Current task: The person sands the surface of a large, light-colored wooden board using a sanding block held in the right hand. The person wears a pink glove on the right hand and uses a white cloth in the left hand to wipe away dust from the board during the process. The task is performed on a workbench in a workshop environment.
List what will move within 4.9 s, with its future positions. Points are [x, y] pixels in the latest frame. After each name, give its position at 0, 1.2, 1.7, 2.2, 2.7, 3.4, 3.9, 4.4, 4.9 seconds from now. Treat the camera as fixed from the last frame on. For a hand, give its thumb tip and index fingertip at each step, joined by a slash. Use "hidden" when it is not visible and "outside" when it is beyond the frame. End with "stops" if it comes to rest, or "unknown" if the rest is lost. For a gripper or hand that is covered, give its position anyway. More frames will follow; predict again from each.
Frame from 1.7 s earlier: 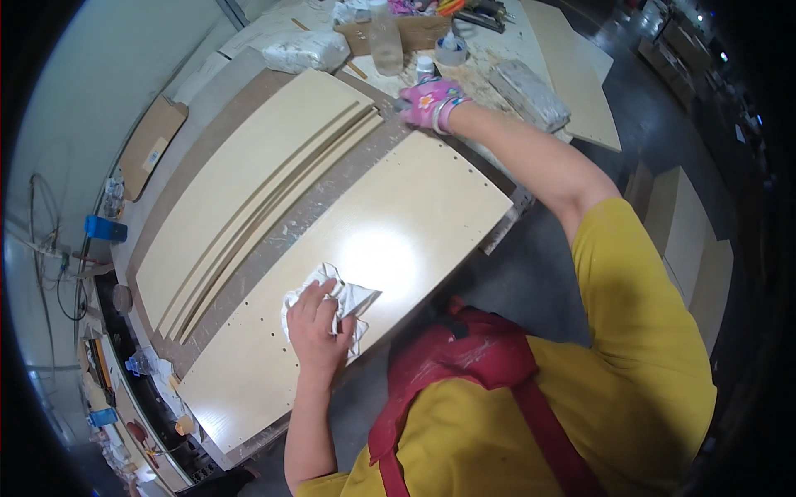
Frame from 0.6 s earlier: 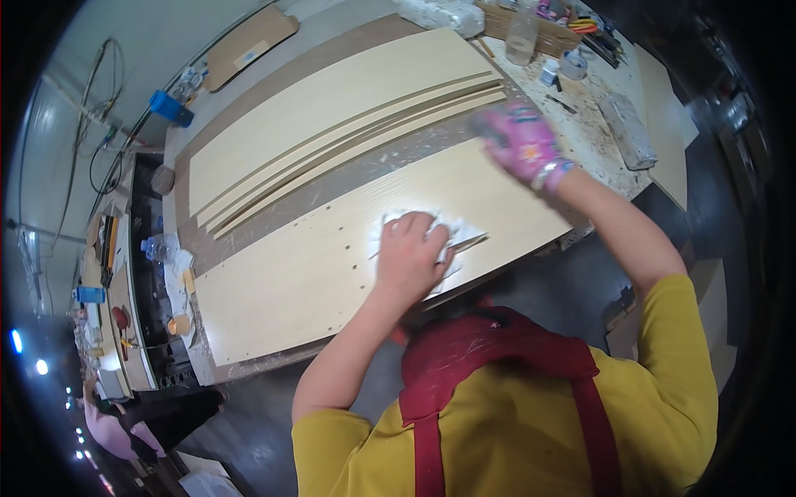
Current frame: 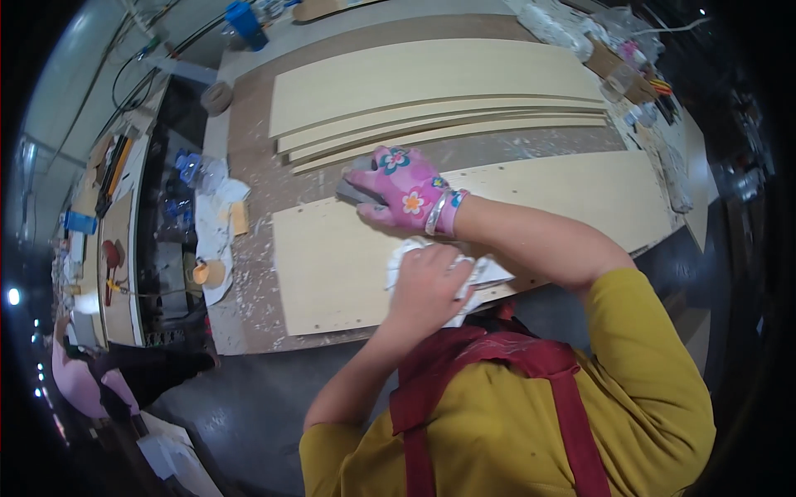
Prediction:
gray sanding block: [356, 190] [314, 170] [281, 324] [264, 284] [385, 139] [288, 342] [330, 338] [448, 296] [495, 288]
white cloth: [442, 273] [446, 263] [477, 298] [451, 269] [449, 268] [327, 204] [322, 203] [301, 211] [282, 218]
left hand: [468, 289]/[464, 269] [483, 282]/[484, 262] [483, 274]/[486, 248] [483, 274]/[488, 249] [467, 277]/[465, 252] [330, 202]/[321, 185] [321, 202]/[310, 179] [303, 205]/[295, 183] [287, 209]/[277, 189]
right hand: [372, 211]/[359, 173] [314, 185]/[313, 157] [309, 329]/[275, 323] [286, 292]/[256, 281] [381, 144]/[379, 110] [322, 358]/[286, 340] [350, 359]/[325, 344] [459, 328]/[458, 290] [499, 320]/[503, 283]

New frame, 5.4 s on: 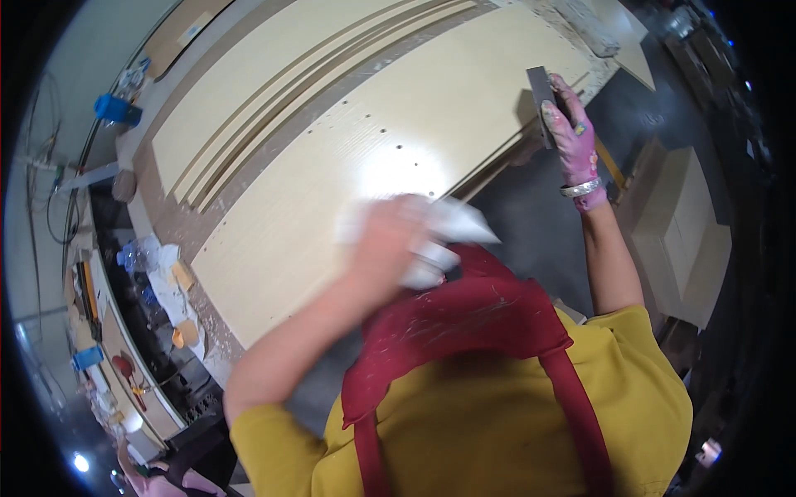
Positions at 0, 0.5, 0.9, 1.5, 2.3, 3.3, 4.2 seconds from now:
gray sanding block: [542, 103] [479, 139] [488, 78] [484, 78] [389, 209] [610, 91] [565, 31]
white cloth: [425, 236] [305, 158] [322, 250] [335, 288] [288, 177] [557, 106] [312, 156]
large light wooden board: [379, 162] [379, 162] [379, 162] [379, 162] [379, 162] [379, 162] [397, 162]
left hand: [417, 241]/[428, 218] [305, 151]/[294, 143] [334, 243]/[333, 210] [347, 294]/[349, 248] [285, 168]/[279, 155] [562, 115]/[564, 105] [349, 125]/[319, 131]
right hand: [544, 105]/[551, 77] [490, 176]/[488, 132] [494, 88]/[503, 54] [479, 91]/[494, 56] [427, 201]/[415, 151] [621, 87]/[612, 82] [580, 32]/[567, 24]

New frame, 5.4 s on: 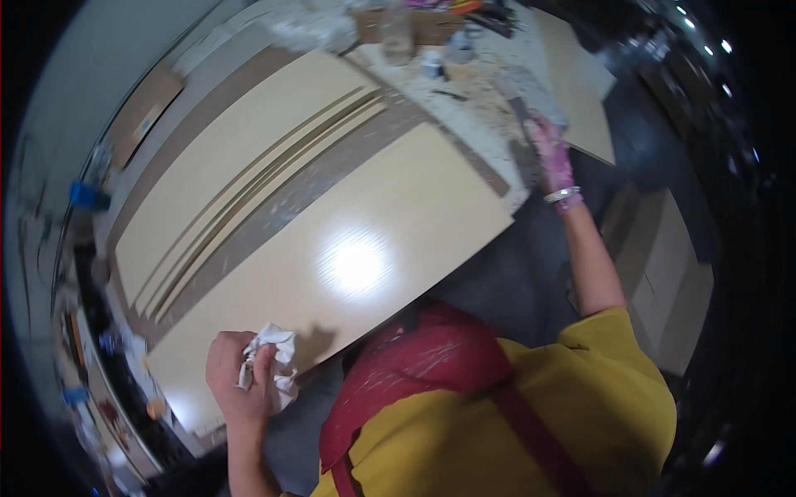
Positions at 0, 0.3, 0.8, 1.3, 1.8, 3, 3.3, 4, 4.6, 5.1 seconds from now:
gray sanding block: [525, 124] [542, 166] [418, 120] [474, 170] [511, 206] [441, 253] [533, 199] [225, 406] [187, 425] [225, 453]
white cloth: [274, 360] [285, 214] [339, 191] [340, 189] [341, 187] [339, 176] [217, 244] [179, 331] [180, 336] [173, 340]
left hand: [275, 347]/[259, 343] [280, 216]/[272, 201] [348, 187]/[334, 171] [348, 185]/[333, 169] [344, 180]/[329, 166] [340, 169]/[330, 154] [213, 242]/[212, 224] [187, 342]/[172, 312] [187, 350]/[175, 322] [177, 342]/[159, 322]
right hand: [530, 124]/[532, 113] [545, 168]/[546, 149] [428, 144]/[425, 111] [477, 195]/[473, 155] [501, 215]/[500, 174] [446, 275]/[445, 236] [527, 214]/[545, 178] [248, 422]/[217, 408] [207, 435]/[194, 426] [235, 462]/[222, 450]

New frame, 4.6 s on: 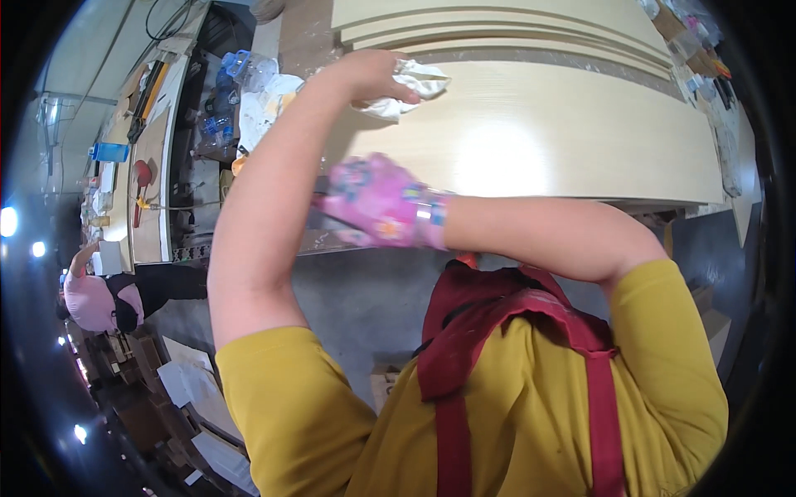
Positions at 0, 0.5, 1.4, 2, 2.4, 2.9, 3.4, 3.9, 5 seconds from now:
gray sanding block: [322, 203] [422, 265] [344, 51] [455, 51] [619, 70] [727, 167] [733, 207] [729, 196] [698, 26]
white cloth: [407, 89] [399, 85] [504, 143] [499, 143] [494, 144] [493, 81] [663, 153] [508, 94] outside
large light wooden board: [522, 130] [522, 130] [522, 130] [522, 130] [522, 130] [522, 130] [522, 130] [563, 156] outside
left hand: [414, 107]/[404, 74] [414, 88]/[392, 56] [544, 153]/[534, 124] [515, 150]/[507, 123] [501, 143]/[494, 111] [500, 82]/[479, 57] [679, 157]/[680, 144] [525, 97]/[504, 74] outside
right hand: [349, 232]/[335, 209] [447, 285]/[408, 260] [347, 67]/[338, 57] [466, 69]/[457, 54] [619, 88]/[617, 67] [738, 170]/[730, 158] [733, 214]/[736, 201] [740, 209]/[733, 192] unknown

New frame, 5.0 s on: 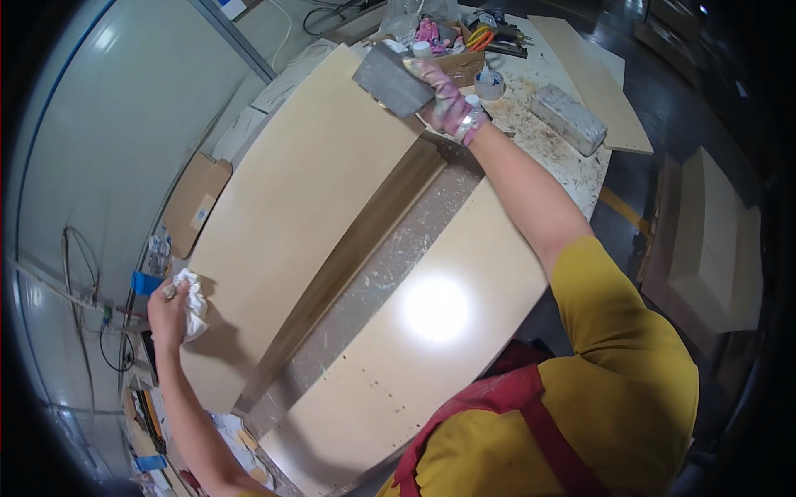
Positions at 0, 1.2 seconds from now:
gray sanding block: [393, 81] [570, 129]
white cloth: [189, 304] [301, 306]
large light wooden board: [289, 205] [313, 229]
left hand: [185, 283]/[183, 286] [291, 288]/[288, 282]
right hand: [409, 107]/[402, 75] [578, 115]/[566, 111]

